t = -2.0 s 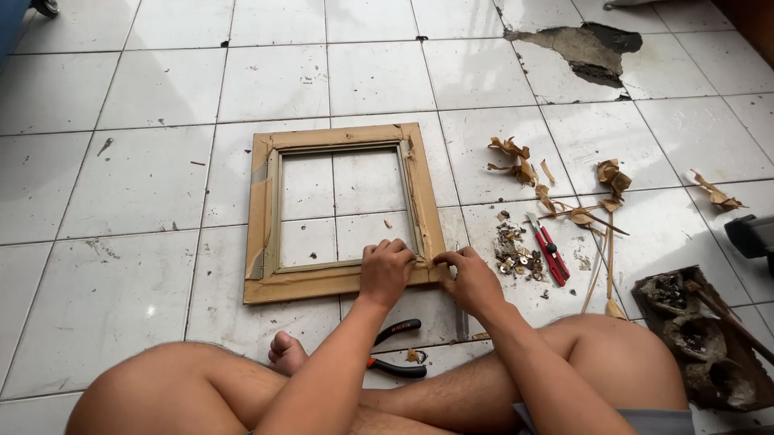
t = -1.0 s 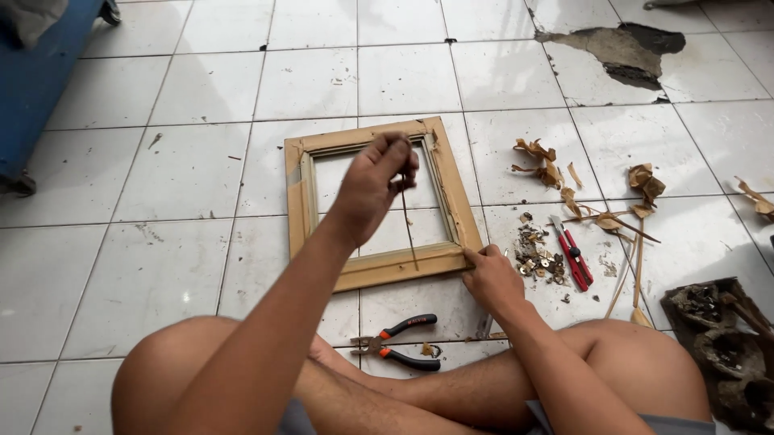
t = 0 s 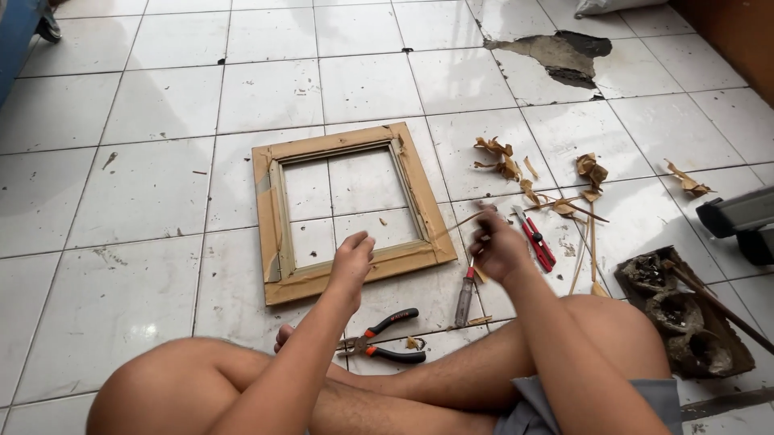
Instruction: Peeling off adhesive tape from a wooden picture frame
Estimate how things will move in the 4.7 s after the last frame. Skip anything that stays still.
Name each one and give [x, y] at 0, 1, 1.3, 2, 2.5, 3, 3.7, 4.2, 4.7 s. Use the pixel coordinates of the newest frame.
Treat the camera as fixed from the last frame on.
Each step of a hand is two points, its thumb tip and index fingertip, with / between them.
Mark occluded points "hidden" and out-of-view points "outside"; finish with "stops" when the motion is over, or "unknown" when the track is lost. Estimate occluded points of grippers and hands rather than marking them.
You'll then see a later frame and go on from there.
long thin brown strip: [447, 230] [525, 199] stops
left hand: [371, 238]/[365, 233] [385, 284]/[381, 268] [386, 288]/[383, 267] [389, 301]/[382, 266] stops
right hand: [480, 213]/[477, 204] [443, 262]/[445, 260] [435, 262]/[442, 266] [441, 247]/[443, 256] [444, 236]/[446, 234] [433, 257]/[432, 254] [431, 261]/[430, 254] [432, 246]/[424, 248] [460, 203]/[426, 216]

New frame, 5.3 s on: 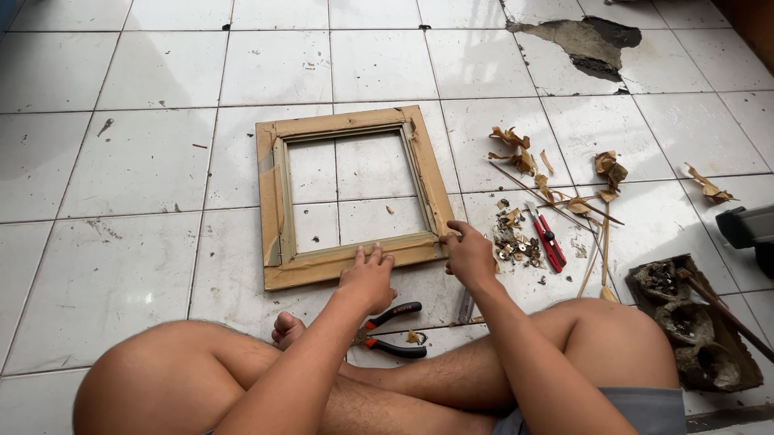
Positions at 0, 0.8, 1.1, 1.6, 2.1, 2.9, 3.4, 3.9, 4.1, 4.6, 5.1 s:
right hand: [450, 236]/[448, 228] [446, 245]/[456, 233] [426, 243]/[441, 233] [436, 247]/[447, 227] [431, 243]/[443, 233] [430, 241]/[442, 228] [436, 255]/[442, 249] [448, 233]/[444, 239] [446, 246]/[450, 246] [435, 249]/[434, 247] [425, 248]/[431, 251]

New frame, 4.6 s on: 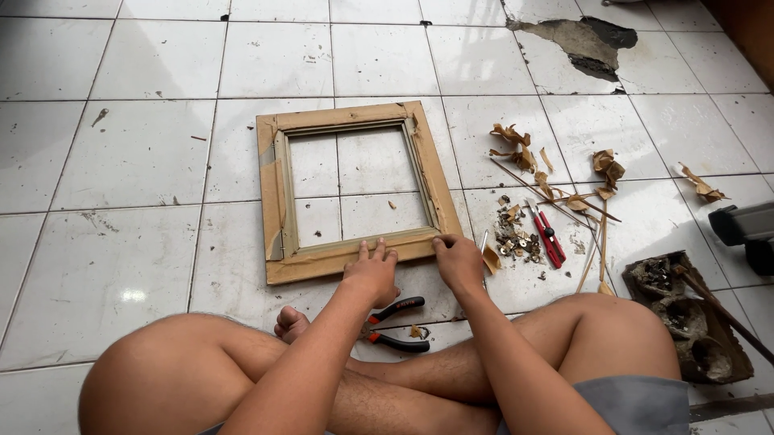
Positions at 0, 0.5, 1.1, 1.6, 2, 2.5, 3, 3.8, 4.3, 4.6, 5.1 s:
left hand: [397, 292]/[391, 253] [397, 293]/[391, 253] [397, 292]/[391, 253] [398, 292]/[394, 252] [357, 280]/[359, 274] [271, 265]/[282, 255] [275, 257]/[278, 258] [270, 268]/[274, 249] [295, 237]/[292, 232] [273, 263]/[271, 260] [265, 269]/[269, 261]
right hand: [438, 244]/[436, 242] [428, 242]/[433, 246] [430, 244]/[435, 243] [451, 205]/[448, 219] [450, 228]/[456, 232] [406, 273]/[404, 255] [398, 278]/[402, 259] [390, 265]/[394, 258] stops

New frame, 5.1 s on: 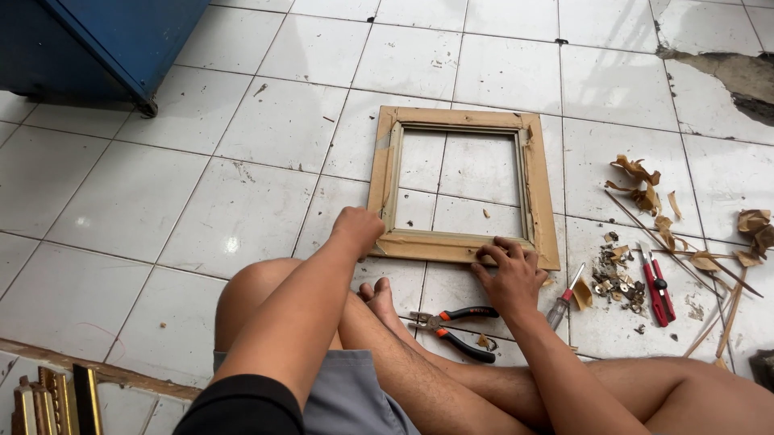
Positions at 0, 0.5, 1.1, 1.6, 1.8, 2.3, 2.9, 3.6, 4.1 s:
left hand: [361, 240]/[366, 235] [369, 230]/[369, 237] [378, 244]/[382, 239] [382, 243]/[382, 244] [383, 250]/[387, 245] [379, 253]/[383, 246] [384, 245]/[381, 241] [386, 234]/[388, 233] [377, 198]/[381, 200]

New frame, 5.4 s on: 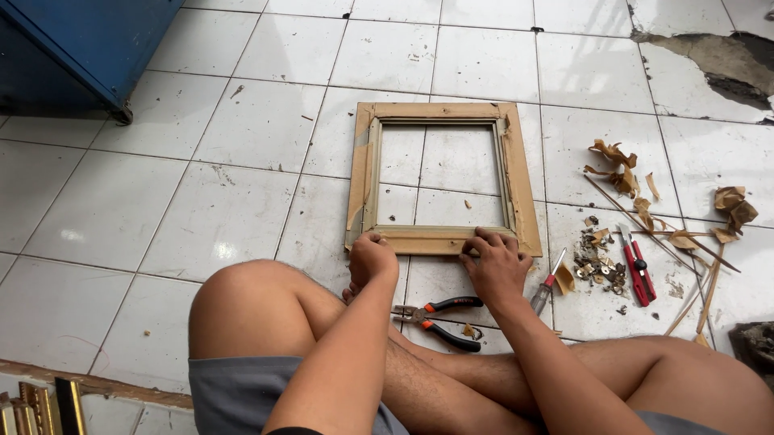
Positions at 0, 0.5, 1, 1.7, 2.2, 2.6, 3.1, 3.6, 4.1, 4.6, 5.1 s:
curled piece of brown tape: hidden hidden hidden hidden [382, 202] [386, 198] [384, 250] hidden hidden hidden [467, 271]
wide strip of brown tape: [429, 247] [429, 247] [429, 247] [429, 247] [429, 247] [420, 241] [407, 233] [441, 236] [447, 240] [596, 220] [508, 228]
left hand: [381, 242]/[380, 240] [385, 244]/[384, 243] [383, 238]/[378, 240] [390, 242]/[383, 248] [376, 203]/[386, 212] [379, 189]/[375, 188] [372, 236]/[374, 238] [377, 251]/[376, 249] [400, 262]/[414, 239] [408, 253]/[403, 244] [489, 235]/[481, 247]
right hand: [463, 256]/[468, 253] [464, 256]/[468, 253] [464, 256]/[468, 253] [461, 254]/[466, 252] [460, 255]/[464, 252] [391, 244]/[389, 227] [408, 221]/[408, 221] [460, 215]/[456, 217] [445, 234]/[449, 239] [635, 222]/[638, 217] [498, 215]/[499, 222]

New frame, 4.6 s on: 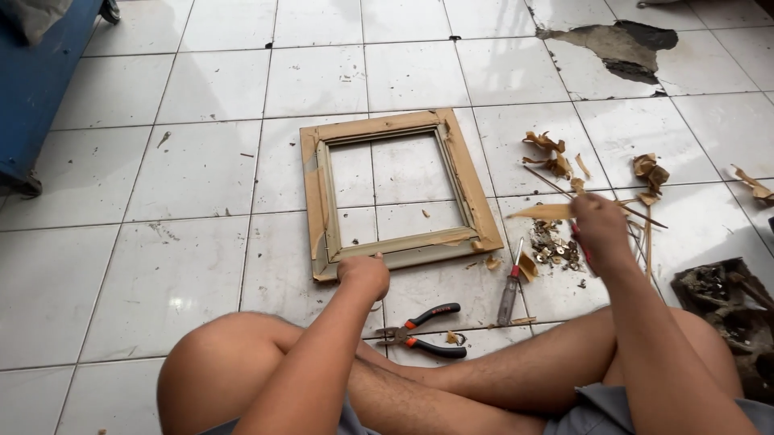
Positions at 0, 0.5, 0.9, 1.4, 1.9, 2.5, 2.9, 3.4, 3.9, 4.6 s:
curled piece of brown tape: hidden [437, 282] [418, 273] hidden hidden hidden hidden hidden hidden hidden
wide strip of brown tape: [542, 211] [468, 234] [427, 252] hidden hidden hidden hidden hidden hidden hidden
left hand: [377, 275]/[370, 267] [451, 244]/[446, 256] [418, 241]/[420, 247] [402, 279]/[404, 251] [403, 274]/[404, 249] [400, 277]/[404, 249] stops
right hand: [574, 207]/[576, 203] [455, 224]/[458, 230] [465, 248]/[479, 247] [471, 220]/[476, 225] [423, 239]/[421, 237] [431, 240]/[421, 234] [427, 243]/[425, 240] [427, 243]/[426, 241] [427, 245]/[426, 240] [430, 242]/[420, 240]

